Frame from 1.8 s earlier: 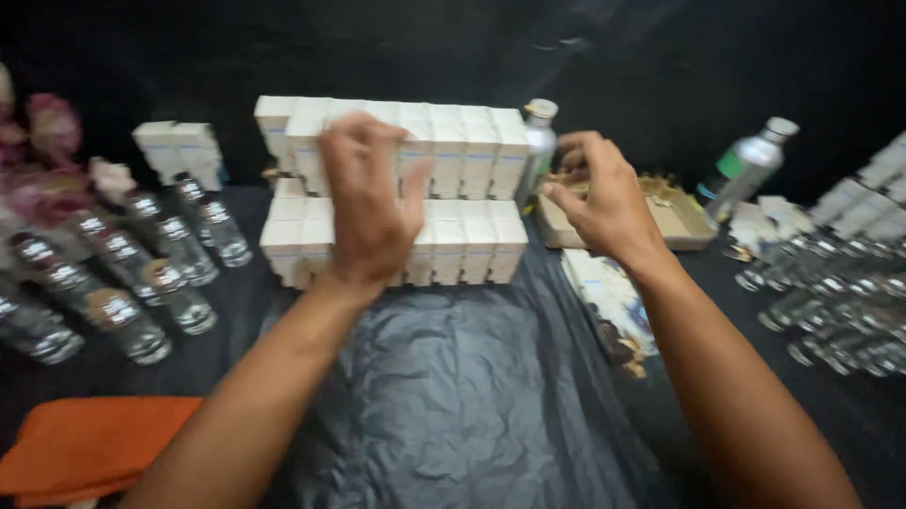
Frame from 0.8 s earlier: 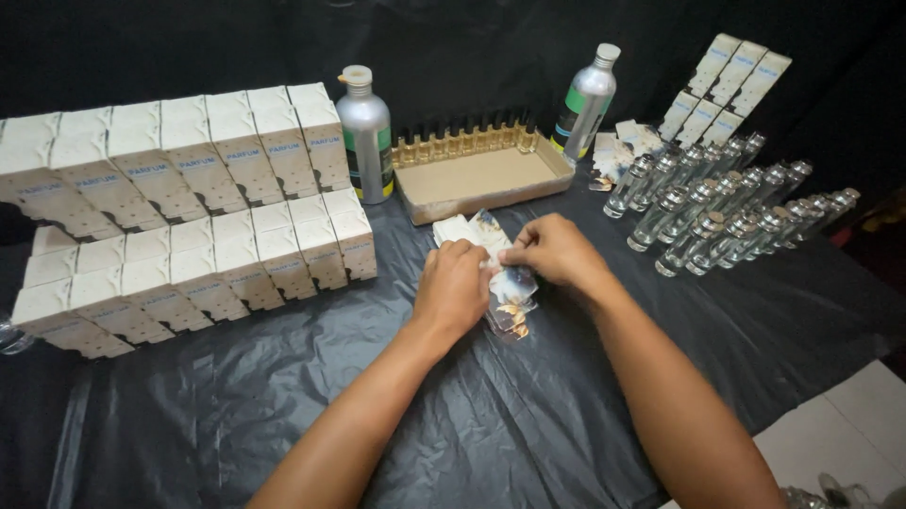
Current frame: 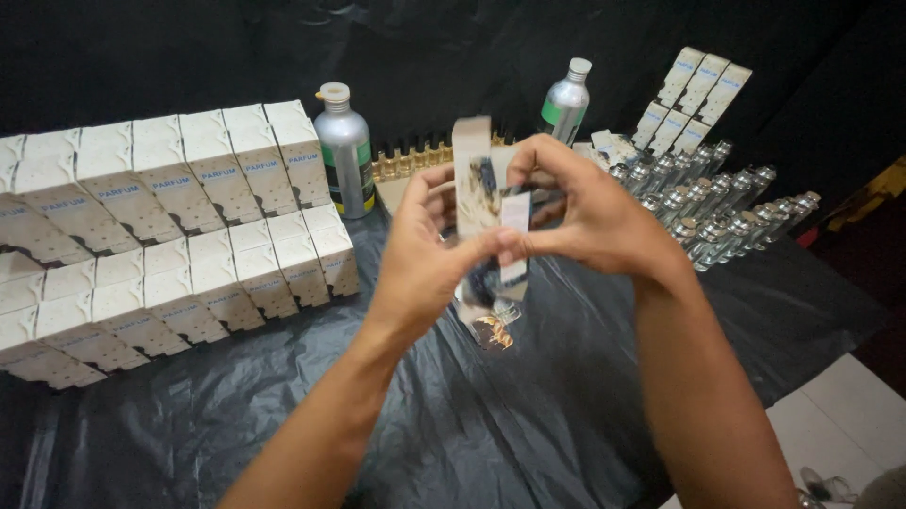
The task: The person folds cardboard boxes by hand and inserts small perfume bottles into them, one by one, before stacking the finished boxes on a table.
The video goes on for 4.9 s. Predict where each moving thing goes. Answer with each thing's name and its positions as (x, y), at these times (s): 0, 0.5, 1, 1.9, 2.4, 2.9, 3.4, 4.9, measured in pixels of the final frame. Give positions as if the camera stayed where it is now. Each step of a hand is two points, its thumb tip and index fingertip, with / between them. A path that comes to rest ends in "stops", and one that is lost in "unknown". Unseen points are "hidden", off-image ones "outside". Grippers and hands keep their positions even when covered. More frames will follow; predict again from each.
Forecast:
printed perfume carton: (488, 226) (472, 160) (464, 204) (441, 203) (428, 202) (436, 210) (459, 241) (470, 255)
left hand: (519, 238)/(470, 169) (448, 187)/(451, 181) (449, 211)/(444, 180) (437, 204)/(433, 180) (419, 200)/(398, 178) (466, 225)/(432, 171) (472, 265)/(465, 217) (480, 284)/(469, 239)
right hand: (495, 257)/(503, 192) (468, 170)/(506, 180) (513, 187)/(497, 171) (478, 183)/(486, 163) (472, 226)/(463, 142) (455, 237)/(455, 161) (485, 131)/(495, 171) (465, 175)/(475, 183)

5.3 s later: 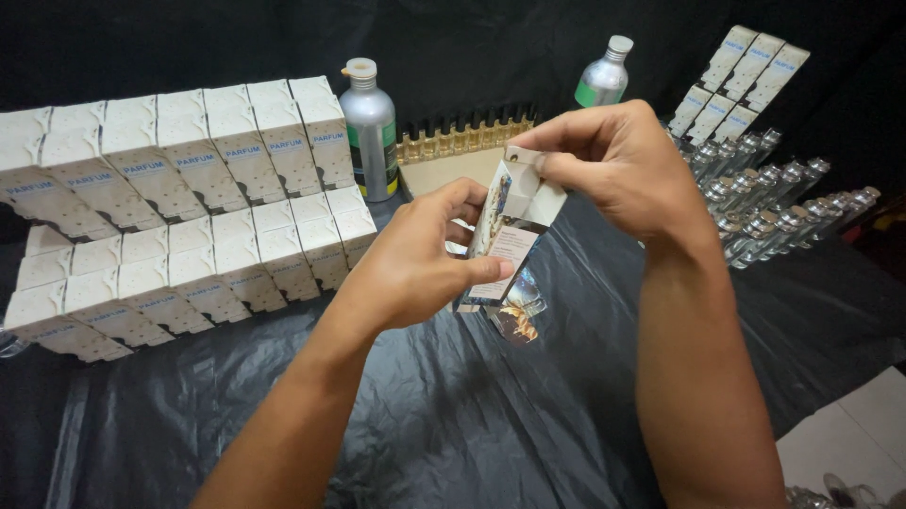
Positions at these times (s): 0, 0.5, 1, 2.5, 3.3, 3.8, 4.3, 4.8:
left hand: (514, 271)/(503, 222) (513, 271)/(505, 219) (512, 272)/(505, 227) (511, 285)/(500, 210) (533, 258)/(510, 217) stops
right hand: (536, 166)/(510, 148) (534, 165)/(510, 147) (508, 160)/(509, 159) (516, 240)/(500, 149) (529, 164)/(507, 145) (506, 154)/(512, 158) (507, 159)/(514, 164) (535, 169)/(512, 155)

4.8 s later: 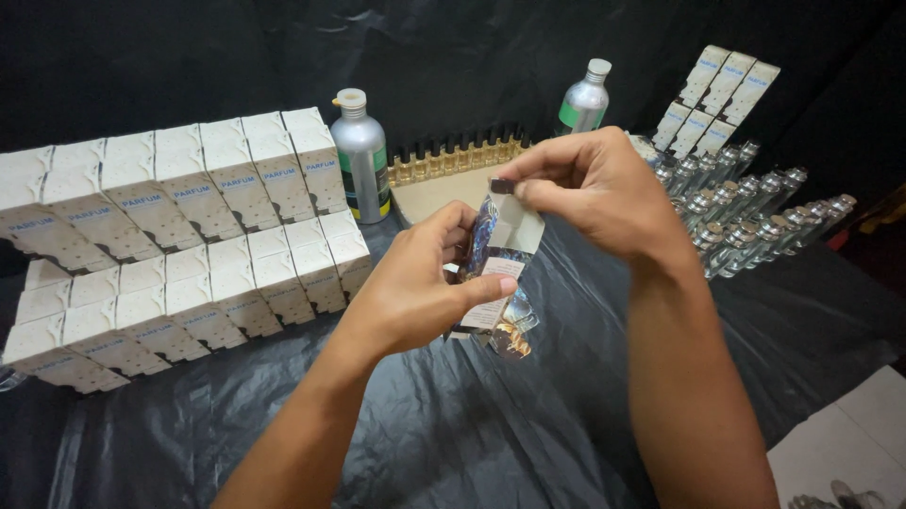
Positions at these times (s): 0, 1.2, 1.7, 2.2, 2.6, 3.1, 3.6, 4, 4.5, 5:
printed perfume carton: (495, 269) (502, 273) (503, 264) (493, 241) (492, 243) (488, 247) (483, 251) (465, 207) (521, 215) (508, 202)
left hand: (517, 282)/(492, 252) (525, 291)/(504, 249) (524, 291)/(502, 252) (519, 261)/(467, 178) (516, 249)/(495, 198) (512, 250)/(477, 203) (511, 250)/(474, 176) (462, 199)/(397, 180) (522, 253)/(518, 199) (519, 225)/(499, 188)
right hand: (516, 192)/(494, 179) (528, 202)/(491, 181) (521, 175)/(510, 157) (519, 187)/(503, 169) (529, 186)/(531, 184) (509, 184)/(505, 171) (507, 214)/(509, 203) (498, 237)/(502, 161) (513, 171)/(547, 91) (533, 149)/(526, 135)

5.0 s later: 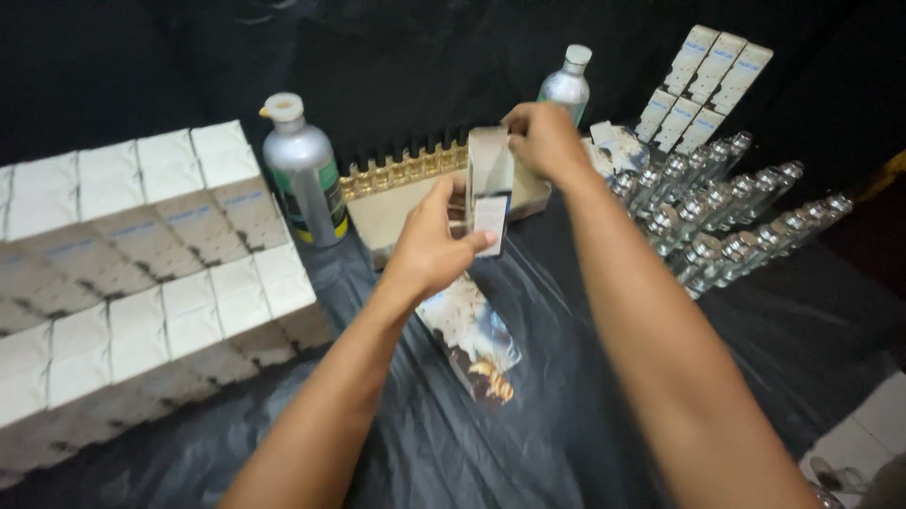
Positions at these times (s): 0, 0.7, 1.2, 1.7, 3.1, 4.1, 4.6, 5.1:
printed perfume carton: (487, 209) (487, 226) (428, 300) (375, 355) (351, 374) (343, 385) (336, 388) (292, 368)
small amber perfume bottle with black cap: (512, 144) (496, 129) (416, 206) (355, 355) hidden hidden hidden hidden
left hand: (501, 236)/(475, 193) (491, 252)/(476, 219) (433, 335)/(404, 304) (385, 390)/(354, 348) (352, 387)/(338, 354) (349, 386)/(317, 366) (361, 408)/(322, 353) (306, 371)/(277, 329)
right hand: (512, 141)/(504, 125) (499, 113)/(505, 105) (425, 166)/(443, 147) (345, 362)/(342, 342) (375, 374)/(354, 343) (346, 378)/(344, 372) (339, 396)/(341, 357) (313, 325)/(329, 323)

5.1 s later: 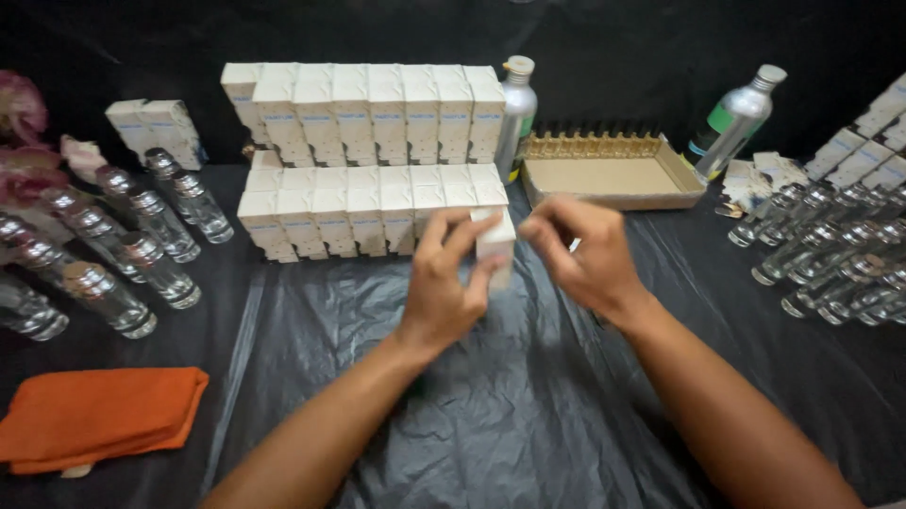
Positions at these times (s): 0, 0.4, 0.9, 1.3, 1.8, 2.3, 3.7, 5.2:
printed perfume carton: (493, 249) (254, 122) (217, 125) (219, 123) (236, 126) stops
printed perfume carton: (595, 242) (595, 242) (595, 242) (595, 242) (595, 242) (595, 242) (601, 274) (657, 149)
left hand: (505, 252)/(498, 215) (274, 122)/(256, 72) (234, 129)/(220, 87) (240, 148)/(179, 76) (253, 149)/(230, 92) (257, 167)/(200, 108) (586, 276)/(583, 267) (635, 161)/(629, 164)
right hand: (518, 222)/(525, 228) (400, 113)/(392, 99) (278, 116)/(257, 61) (285, 130)/(263, 81) (285, 123)/(269, 83) (276, 119)/(262, 62) (600, 267)/(625, 252) (646, 165)/(677, 161)

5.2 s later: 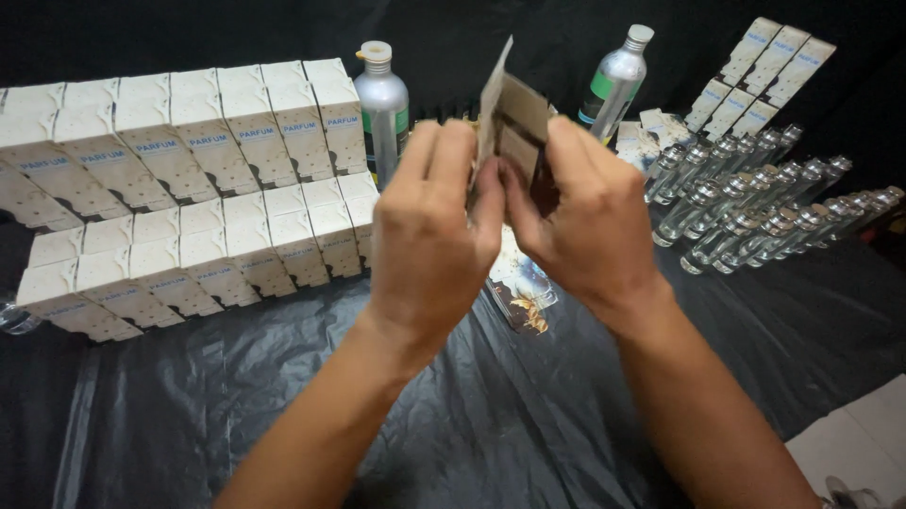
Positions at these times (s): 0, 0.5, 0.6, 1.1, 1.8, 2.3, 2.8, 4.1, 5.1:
printed perfume carton: (512, 141) (493, 171) (483, 169) (464, 161) (451, 174) (461, 186) (492, 212) (497, 220) (497, 226)
left hand: (485, 163)/(476, 170) (482, 162)/(467, 140) (478, 152)/(455, 141) (449, 153)/(442, 151) (448, 167)/(424, 140) (495, 204)/(471, 149) (512, 249)/(490, 189) (510, 261)/(499, 203) (508, 259)/(499, 202)
right hand: (504, 162)/(535, 153) (535, 169)/(521, 152) (517, 162)/(512, 150) (473, 188)/(483, 179) (488, 209)/(475, 120) (481, 210)/(483, 139) (535, 88)/(511, 124) (510, 146)/(502, 133) (528, 155)/(511, 135)

